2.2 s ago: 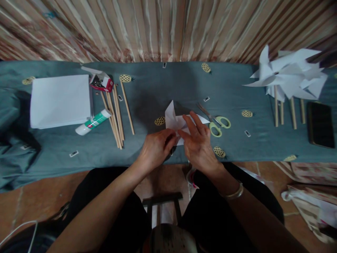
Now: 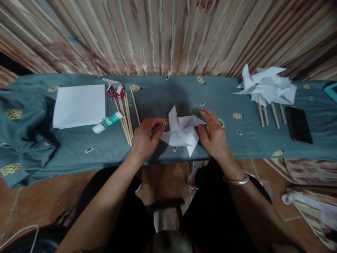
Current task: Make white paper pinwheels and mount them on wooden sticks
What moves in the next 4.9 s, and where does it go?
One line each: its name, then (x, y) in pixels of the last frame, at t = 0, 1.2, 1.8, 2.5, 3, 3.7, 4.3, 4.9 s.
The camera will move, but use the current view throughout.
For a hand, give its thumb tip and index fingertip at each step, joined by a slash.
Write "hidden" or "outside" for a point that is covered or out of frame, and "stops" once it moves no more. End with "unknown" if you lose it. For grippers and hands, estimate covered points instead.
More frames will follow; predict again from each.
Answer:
left hand: (163, 128)/(165, 124) (177, 143)/(178, 144) (174, 142)/(176, 142) (177, 140)/(176, 142) (177, 139)/(176, 142) (176, 139)/(175, 142) (171, 130)/(169, 135) (160, 126)/(160, 123)
right hand: (200, 126)/(197, 112) (191, 135)/(196, 123) (190, 135)/(193, 126) (188, 146)/(179, 139) (188, 144)/(177, 136) (187, 141)/(178, 134) (184, 143)/(177, 133) (183, 137)/(176, 135)

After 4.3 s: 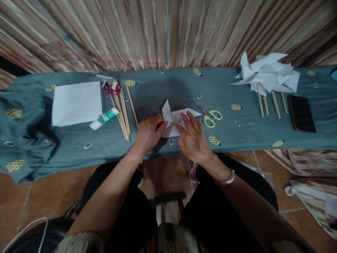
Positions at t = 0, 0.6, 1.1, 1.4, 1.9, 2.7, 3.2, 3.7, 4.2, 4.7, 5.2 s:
white paper pinwheel: (176, 124) (175, 123) (173, 126) (171, 125) (162, 126) (153, 129) (157, 129) (159, 126) stops
left hand: (167, 123)/(165, 129) (155, 120)/(155, 117) (147, 115)/(169, 120) (154, 120)/(167, 122) (136, 128)/(156, 126) (122, 127)/(147, 129) (146, 135)/(155, 128) (156, 129)/(160, 126) (157, 130)/(161, 126) (159, 131)/(161, 126) (159, 132)/(162, 125)
right hand: (181, 137)/(174, 127) (179, 130)/(172, 128) (179, 133)/(171, 130) (176, 139)/(169, 129) (163, 147)/(160, 130) (159, 131)/(156, 129) (160, 130)/(160, 131) (163, 128)/(159, 123) (164, 129)/(162, 130) (164, 128)/(162, 129) (164, 127)/(163, 111)

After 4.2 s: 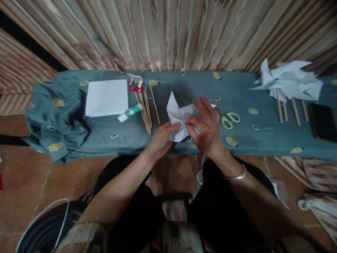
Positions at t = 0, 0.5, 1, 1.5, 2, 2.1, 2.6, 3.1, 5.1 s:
white paper pinwheel: (184, 122) (185, 124) (185, 122) (189, 124) (186, 127) (186, 127) (187, 129) (188, 129) (185, 126)
left hand: (184, 124)/(185, 121) (185, 125)/(184, 121) (186, 125)/(186, 121) (189, 134)/(190, 124) (191, 133)/(186, 124) (190, 131)/(185, 124) (189, 132)/(186, 126) (189, 132)/(186, 127) (185, 128)/(182, 123)
right hand: (188, 124)/(185, 126) (188, 123)/(185, 124) (188, 123)/(189, 107) (189, 124)/(204, 97) (185, 127)/(202, 97) (185, 127)/(201, 97) (186, 130)/(201, 99) (186, 130)/(199, 100) (185, 126)/(192, 111)

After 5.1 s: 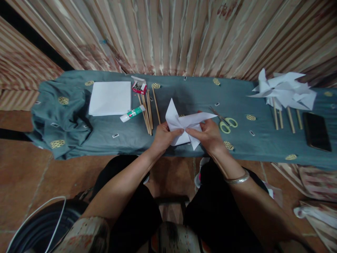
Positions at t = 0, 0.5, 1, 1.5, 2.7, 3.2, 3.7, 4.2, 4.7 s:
white paper pinwheel: (185, 129) (183, 128) (178, 121) (155, 107) (103, 93) (150, 100) (161, 99) (163, 101) (177, 108)
small metal thumbtack: hidden hidden hidden hidden (161, 92) (188, 116) stops
left hand: (185, 130)/(182, 125) (186, 130)/(181, 125) (178, 124)/(174, 120) (155, 108)/(153, 105) (106, 95)/(102, 92) (152, 102)/(148, 99) (163, 101)/(159, 97) (165, 103)/(160, 100) (177, 110)/(173, 107)
right hand: (185, 128)/(192, 114) (183, 128)/(192, 115) (204, 109)/(197, 107) (164, 108)/(167, 113) (161, 95)/(159, 97) (189, 120)/(186, 116) (186, 129)/(181, 126) (184, 125)/(180, 127) (190, 118)/(188, 117)

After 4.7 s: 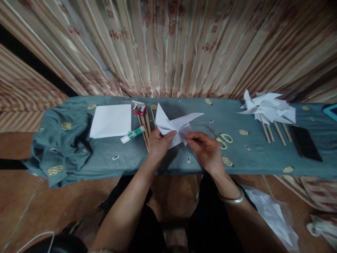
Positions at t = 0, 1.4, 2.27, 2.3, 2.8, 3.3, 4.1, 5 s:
white paper pinwheel: (176, 130) (189, 133) (189, 134) (189, 134) (189, 134) (188, 137) stops
left hand: (176, 132)/(173, 128) (190, 135)/(187, 131) (189, 135)/(186, 131) (189, 135)/(186, 131) (189, 136)/(187, 131) (190, 139)/(185, 129) (192, 139)/(186, 131) (190, 139)/(186, 138)

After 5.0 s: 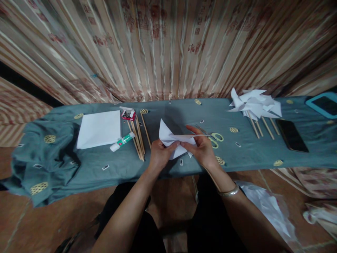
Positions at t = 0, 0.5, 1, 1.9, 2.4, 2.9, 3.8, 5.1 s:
right hand: (180, 143)/(185, 127) (180, 143)/(184, 129) (179, 144)/(182, 131) (178, 144)/(180, 134) (177, 140)/(178, 134) (177, 135)/(177, 131) (177, 135)/(180, 129) (175, 144)/(177, 140)

